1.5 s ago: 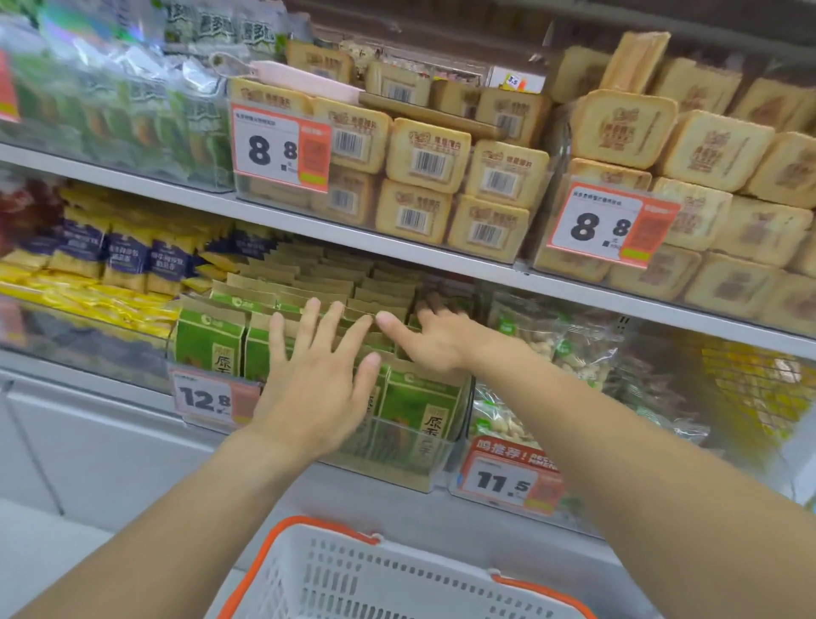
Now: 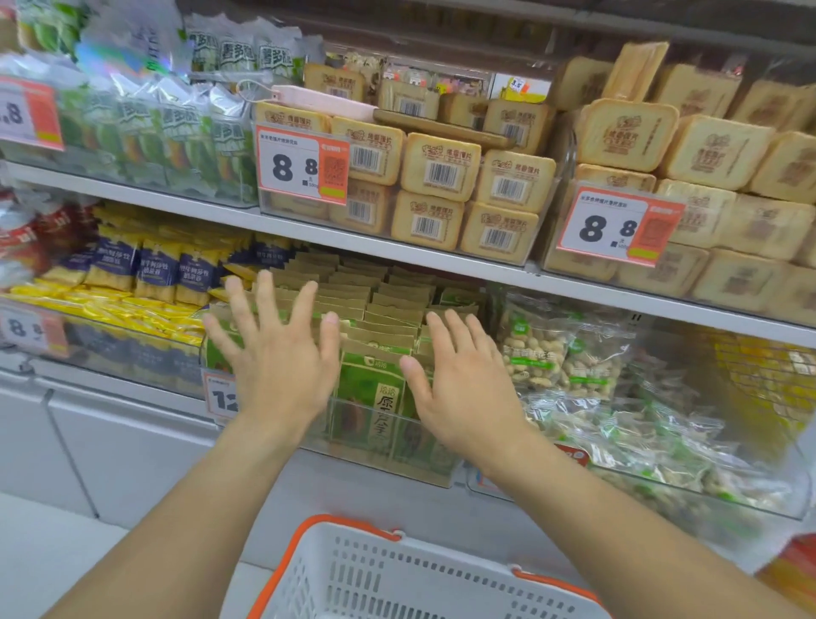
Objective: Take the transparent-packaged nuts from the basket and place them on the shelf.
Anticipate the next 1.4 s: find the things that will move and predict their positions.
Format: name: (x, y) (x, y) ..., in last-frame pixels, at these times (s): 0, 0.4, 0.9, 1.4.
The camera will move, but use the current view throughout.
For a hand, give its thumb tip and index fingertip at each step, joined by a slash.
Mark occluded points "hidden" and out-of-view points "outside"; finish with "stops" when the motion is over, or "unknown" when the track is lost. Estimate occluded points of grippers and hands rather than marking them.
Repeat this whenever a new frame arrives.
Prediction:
left hand: (326, 316)/(311, 291) (322, 327)/(314, 301) (333, 350)/(306, 294) (388, 429)/(347, 348)
right hand: (407, 355)/(432, 313) (388, 364)/(409, 318) (384, 436)/(396, 351) (487, 494)/(472, 405)

